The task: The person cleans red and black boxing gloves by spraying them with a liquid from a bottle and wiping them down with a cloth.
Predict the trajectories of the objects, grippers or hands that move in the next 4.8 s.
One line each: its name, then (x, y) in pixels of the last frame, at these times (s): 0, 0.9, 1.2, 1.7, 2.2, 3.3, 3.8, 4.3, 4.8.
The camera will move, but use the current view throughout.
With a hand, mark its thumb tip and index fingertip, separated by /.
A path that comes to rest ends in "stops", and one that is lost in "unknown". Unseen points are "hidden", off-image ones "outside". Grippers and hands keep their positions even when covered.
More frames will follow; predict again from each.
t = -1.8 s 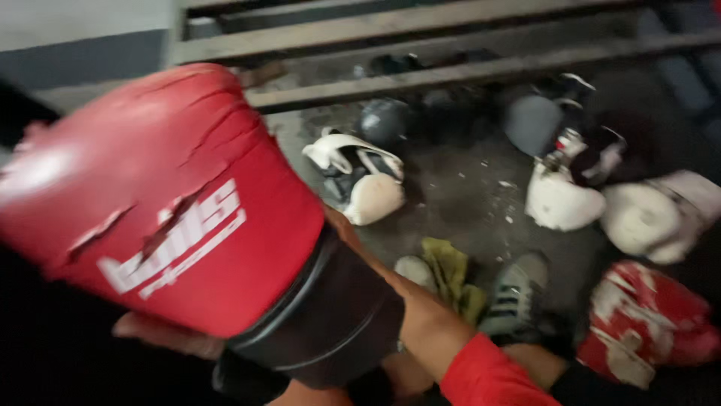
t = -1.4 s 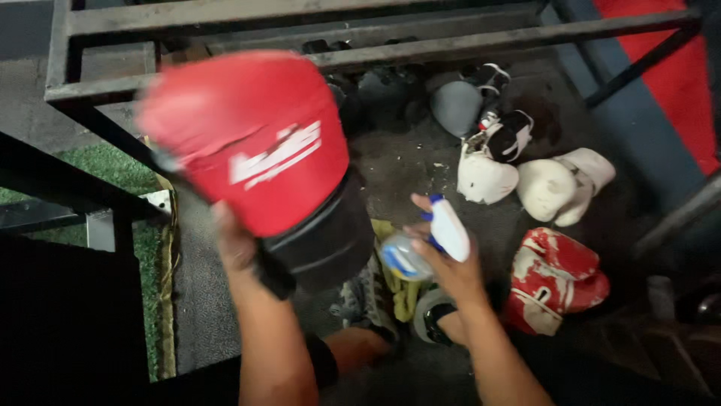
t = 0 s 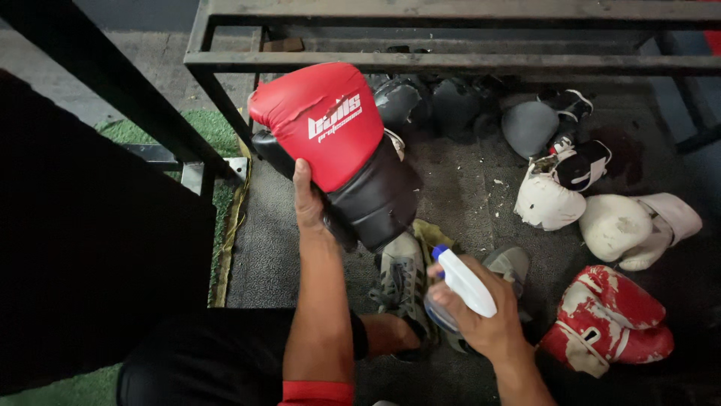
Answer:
red and black boxing glove: (336, 152) (394, 175) (414, 188) (401, 163) (424, 165) (337, 159) (341, 149) (356, 148) (368, 154)
clear spray bottle with white and blue trigger: (456, 293) (532, 295) (540, 296) (540, 303) (559, 314) (503, 298) (504, 174) (523, 171) (523, 171)
yellow-green cloth: (430, 239) (430, 239) (430, 239) (430, 239) (430, 239) (430, 239) (430, 239) (430, 239) (566, 248)
left hand: (301, 168)/(316, 139) (367, 209)/(373, 169) (387, 227)/(387, 183) (391, 225)/(388, 173) (408, 234)/(413, 191) (290, 162)/(314, 138) (297, 155)/(328, 138) (327, 154)/(348, 143) (358, 176)/(362, 150)
right hand: (438, 298)/(437, 280) (547, 313)/(536, 270) (560, 320)/(530, 271) (559, 324)/(538, 277) (571, 337)/(553, 295) (504, 307)/(482, 283) (501, 159)/(523, 157) (440, 270)/(455, 268) (574, 268)/(569, 250)

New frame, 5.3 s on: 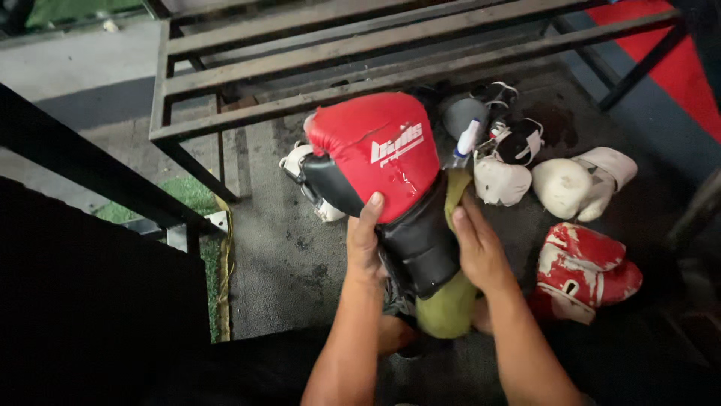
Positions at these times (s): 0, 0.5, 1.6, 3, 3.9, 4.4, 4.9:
red and black boxing glove: (385, 186) (287, 205) (316, 198) (314, 213) (352, 208) (366, 197) (326, 195)
yellow-green cloth: (448, 288) (363, 249) (398, 208) (388, 216) (404, 174) (407, 211) (350, 190)
left hand: (375, 204)/(372, 179) (279, 256)/(314, 232) (329, 236)/(352, 213) (305, 223)/(333, 210) (326, 223)/(361, 207) (351, 229)/(364, 217) (329, 213)/(358, 212)
right hand: (458, 222)/(454, 195) (324, 330)/(305, 291) (364, 260)/(377, 216) (370, 244)/(379, 220) (437, 216)/(441, 207) (399, 149)/(400, 143) (355, 241)/(358, 217)

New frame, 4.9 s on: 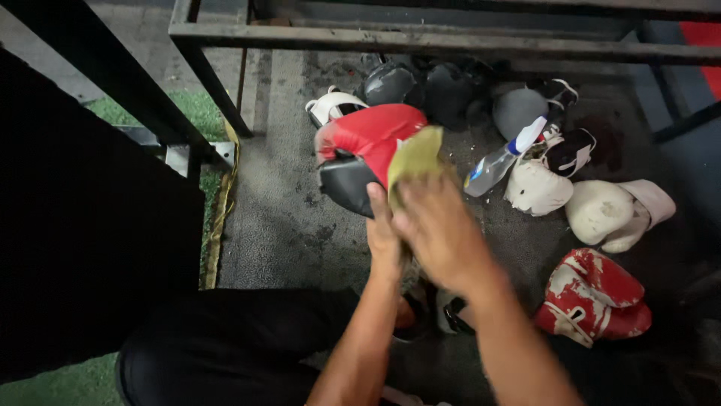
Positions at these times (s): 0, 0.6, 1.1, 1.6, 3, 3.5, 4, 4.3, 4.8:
red and black boxing glove: (370, 156) (390, 167) (423, 194) (405, 172) (400, 201) (421, 205) (370, 165) (370, 163) (339, 175)
yellow-green cloth: (415, 160) (436, 179) (523, 142) (461, 202) (438, 215) (486, 199) (494, 236) (448, 179) (403, 199)
left hand: (373, 178)/(397, 182) (376, 190)/(389, 177) (373, 172)/(396, 154) (427, 206)/(434, 203) (367, 184)/(360, 167) (380, 180)/(392, 168) (389, 193)/(385, 176) (369, 196)/(392, 182) (345, 187)/(385, 172)
right hand: (396, 219)/(401, 190) (410, 246)/(411, 200) (568, 141)/(547, 126) (453, 225)/(474, 181) (461, 203)/(484, 181) (489, 201)/(487, 215) (463, 264)/(465, 235) (457, 182)/(450, 152) (407, 226)/(415, 184)

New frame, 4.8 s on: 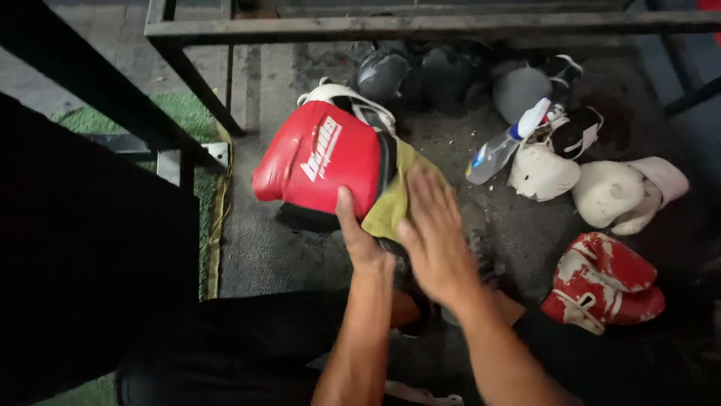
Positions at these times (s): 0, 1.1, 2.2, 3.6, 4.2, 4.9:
red and black boxing glove: (332, 171) (364, 157) (346, 169) (342, 162) (369, 160) (386, 154)
yellow-green cloth: (400, 194) (438, 197) (428, 167) (584, 208) (462, 211) (525, 204)
left hand: (339, 184)/(381, 166) (414, 203)/(389, 181) (348, 191)/(356, 171) (348, 194)/(360, 175) (392, 199)/(391, 179) (467, 276)/(449, 258)
right hand: (405, 222)/(412, 177) (428, 215)/(439, 186) (429, 189)/(428, 168) (558, 202)/(570, 199) (459, 162)/(450, 157) (522, 213)/(533, 189)

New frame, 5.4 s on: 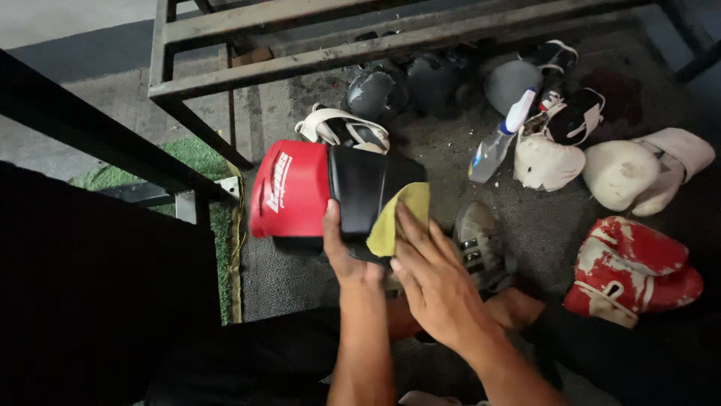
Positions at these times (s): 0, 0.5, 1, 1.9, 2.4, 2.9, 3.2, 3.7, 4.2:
red and black boxing glove: (332, 194) (348, 183) (374, 181) (386, 182) (371, 185) (367, 197) (392, 186) (350, 196) (354, 183)
yellow-green cloth: (400, 214) (444, 198) (481, 207) (471, 233) (464, 231) (438, 220) (484, 241) (420, 211) (442, 207)
left hand: (334, 211)/(359, 190) (395, 212)/(397, 199) (425, 226)/(418, 200) (420, 216)/(418, 201) (394, 216)/(408, 197) (378, 203)/(401, 195) (415, 229)/(418, 202) (366, 204)/(386, 199) (400, 214)/(389, 198)
right hand: (399, 265)/(387, 239) (439, 190)/(439, 176) (482, 208)/(480, 192) (473, 225)/(484, 189) (468, 220)/(474, 192) (433, 240)/(434, 207) (500, 222)/(488, 208) (409, 263)/(406, 229) (420, 261)/(445, 199)

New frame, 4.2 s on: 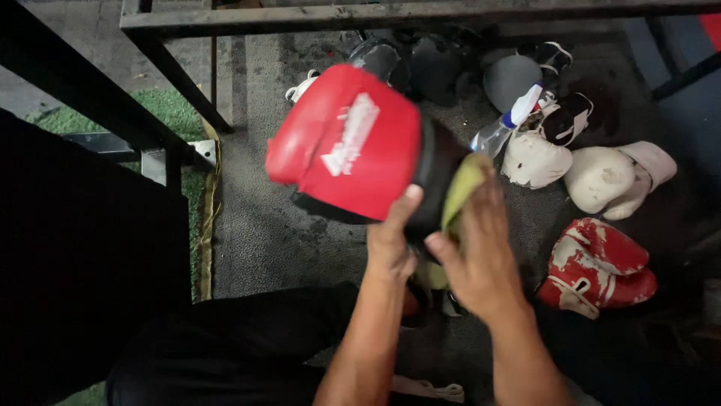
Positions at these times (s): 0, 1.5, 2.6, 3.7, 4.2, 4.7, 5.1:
red and black boxing glove: (366, 156) (425, 159) (403, 170) (364, 165) (394, 176) (329, 172) (369, 171)
yellow-green cloth: (464, 189) (488, 253) (496, 218) (408, 171) (431, 146) (397, 170) (423, 141)
left hand: (415, 194)/(399, 176) (470, 207)/(444, 188) (426, 203)/(413, 184) (411, 205)/(412, 187) (437, 186)/(423, 179) (389, 198)/(392, 190) (423, 196)/(408, 167)
right hand: (436, 244)/(465, 182) (510, 201)/(510, 172) (500, 182)/(492, 164) (428, 221)/(443, 172) (465, 167)/(464, 148) (414, 245)/(401, 211) (448, 171)/(446, 135)

